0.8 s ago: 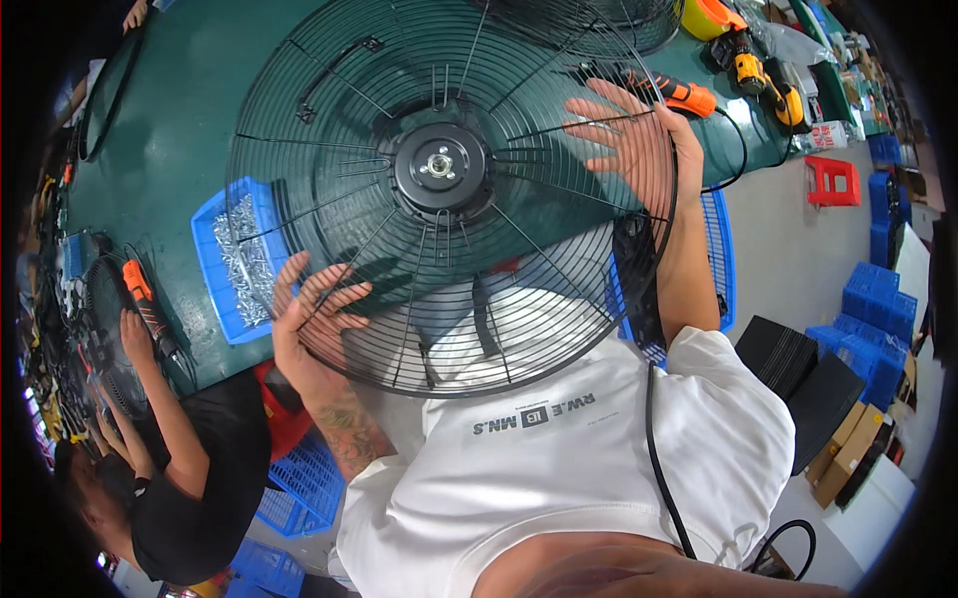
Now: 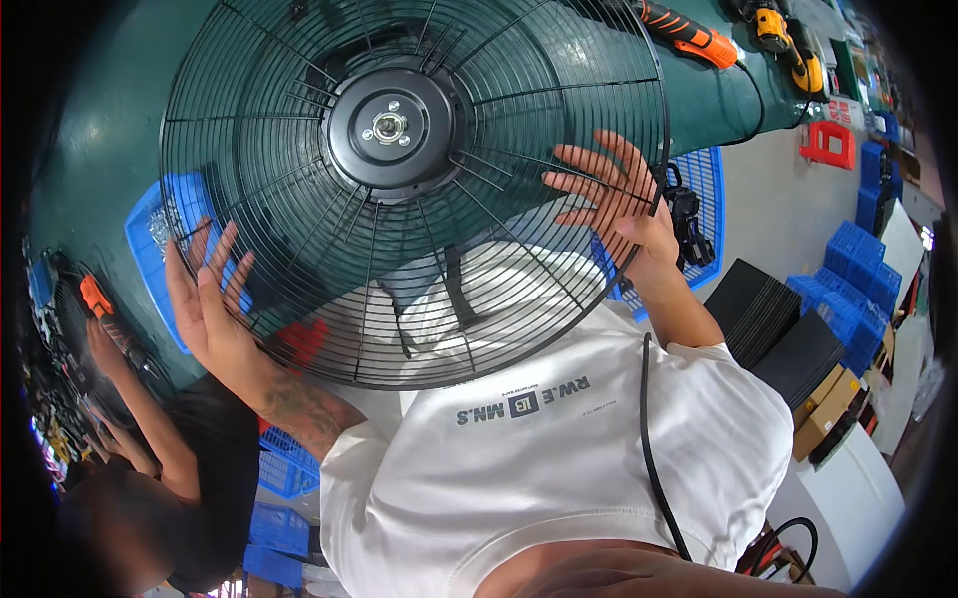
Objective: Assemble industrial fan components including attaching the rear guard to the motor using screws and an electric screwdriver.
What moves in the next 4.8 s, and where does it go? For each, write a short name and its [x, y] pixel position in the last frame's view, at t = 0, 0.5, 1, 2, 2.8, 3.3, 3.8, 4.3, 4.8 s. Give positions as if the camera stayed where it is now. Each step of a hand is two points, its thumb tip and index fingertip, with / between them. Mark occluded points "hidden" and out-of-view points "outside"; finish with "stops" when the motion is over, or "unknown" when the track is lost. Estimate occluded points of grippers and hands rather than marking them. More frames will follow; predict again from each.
black wire fan guard with motor: [401, 147] [390, 147] [399, 131] [399, 131] [399, 131] [399, 131] [399, 131] [376, 150] [385, 144]
orange and black electric screwdriver: [684, 33] [684, 33] [681, 31] [697, 55] [862, 127] [882, 334] [888, 278] outside outside
small silver screw: hidden hidden hidden [177, 286] [337, 177] [490, 211] [475, 192] hidden hidden
left hand: [198, 267]/[179, 234] [190, 312]/[186, 305] [232, 273]/[209, 255] [161, 279]/[175, 261] [307, 191]/[303, 206] [519, 227]/[493, 202] [503, 205]/[467, 182] [159, 201]/[135, 192] [184, 202]/[188, 190]
right hand: [619, 221]/[594, 132] [699, 110]/[640, 94] outside/[647, 21] [676, 37]/[653, 36] [883, 139]/[874, 83] unknown

